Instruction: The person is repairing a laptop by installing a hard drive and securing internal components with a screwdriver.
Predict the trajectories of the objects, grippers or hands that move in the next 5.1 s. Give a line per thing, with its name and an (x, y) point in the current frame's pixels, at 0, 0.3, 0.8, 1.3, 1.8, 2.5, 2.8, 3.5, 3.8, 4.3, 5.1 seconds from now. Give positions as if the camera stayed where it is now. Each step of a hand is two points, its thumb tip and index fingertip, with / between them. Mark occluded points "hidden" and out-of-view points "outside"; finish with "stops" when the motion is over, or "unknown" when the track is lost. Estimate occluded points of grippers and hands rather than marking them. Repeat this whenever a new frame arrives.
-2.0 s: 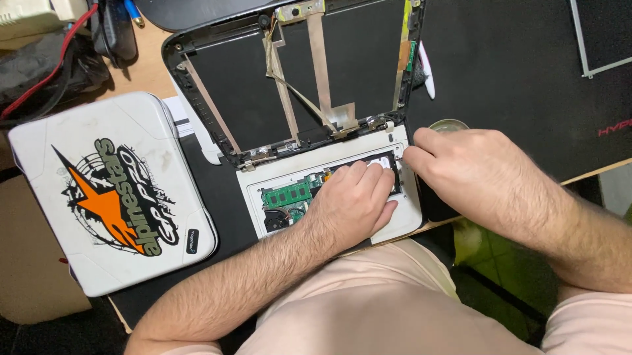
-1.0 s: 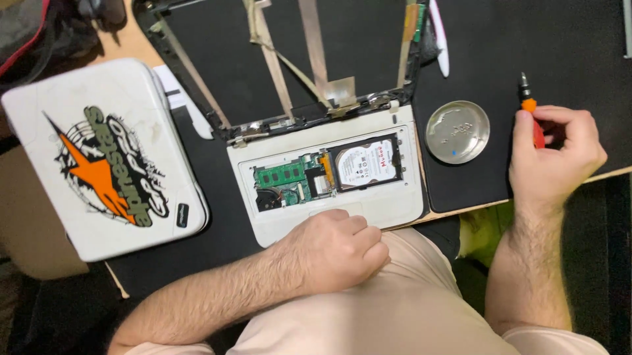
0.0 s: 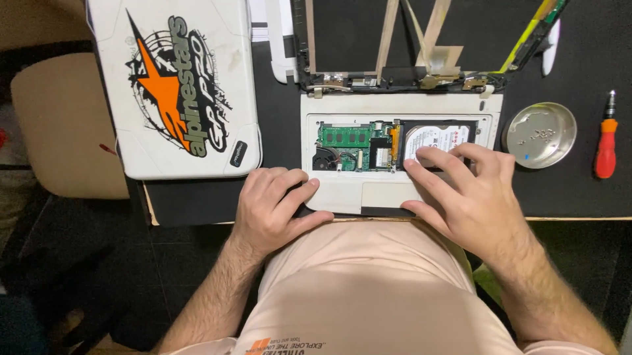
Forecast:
laptop with dark gray lid: (403, 97) (403, 97) (403, 97) (403, 97) (403, 97) (422, 143) (416, 150) (416, 150) (416, 150) (416, 150) (434, 138)
white screen bezel: (281, 49) (281, 49) (281, 49) (281, 49) (281, 49) (281, 49) (281, 49) outside outside (168, 68) (184, 124)
black-edged metal cover plate: hidden hidden hidden hidden hidden outside outside outside outside (177, 53) (165, 108)
left hand: (334, 215)/(311, 187) (327, 208)/(305, 187) (327, 209)/(302, 184) (315, 203)/(305, 186) (283, 85)/(268, 37) (292, 132)/(306, 133) (290, 62)/(296, 48) (290, 39)/outside (271, 20)/outside (142, 147)/(149, 140) (173, 183)/(111, 170)
right hand: (402, 200)/(411, 166) (435, 206)/(442, 189) (456, 215)/(480, 190) (479, 210)/(484, 193) (531, 113)/(560, 77) (542, 128)/(533, 139) (512, 43)/(493, 26) outside outside unknown

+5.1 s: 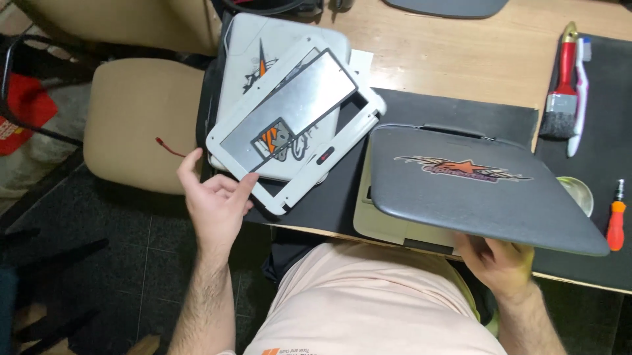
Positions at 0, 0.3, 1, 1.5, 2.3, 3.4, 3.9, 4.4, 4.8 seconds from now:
laptop with dark gray lid: (474, 187) (466, 189) (462, 146) (456, 144) (458, 138) stops
white screen bezel: (294, 126) (289, 93) stops
black-edged metal cover plate: (288, 110) (314, 121) (314, 121) (314, 121) (309, 104) (309, 61) (251, 24) (460, 220) (454, 211)
left hand: (251, 175)/(204, 153) (335, 207)/(325, 163) (396, 24)/(377, 80) (374, 30)/(375, 65) (290, 143)/(274, 126) (296, 119)/(277, 123) (289, 101)/(223, 64) (396, 230)/(419, 191) (386, 230)/(384, 175)
right hand: (461, 230)/(473, 225) (449, 235)/(461, 224) (435, 238)/(449, 230) (421, 255)/(448, 232) (431, 238)/(438, 235) (442, 231)/(442, 232) (441, 232)/(449, 232) (486, 235)/(497, 198) (495, 229)/(515, 203)

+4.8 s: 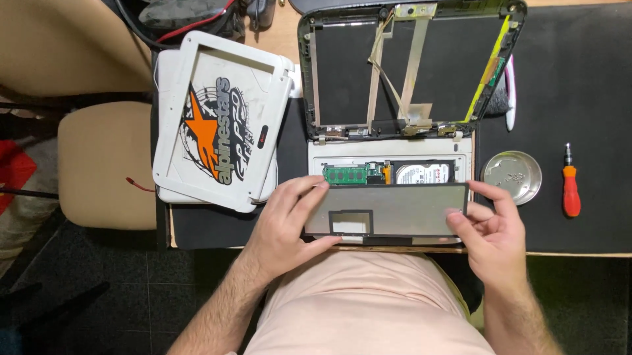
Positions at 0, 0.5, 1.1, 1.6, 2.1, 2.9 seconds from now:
black-edged metal cover plate: (387, 210) (386, 205) (393, 185) (399, 182) (403, 178) (397, 177)
left hand: (342, 236)/(324, 184) (348, 234)/(313, 182) (352, 214)/(327, 178) (353, 212)/(330, 176) (359, 206)/(338, 169) (351, 204)/(335, 173)
right hand: (452, 215)/(468, 185) (443, 223)/(469, 185) (450, 205)/(448, 205) (452, 203)/(448, 208) (452, 203)/(450, 202) (442, 221)/(448, 200)

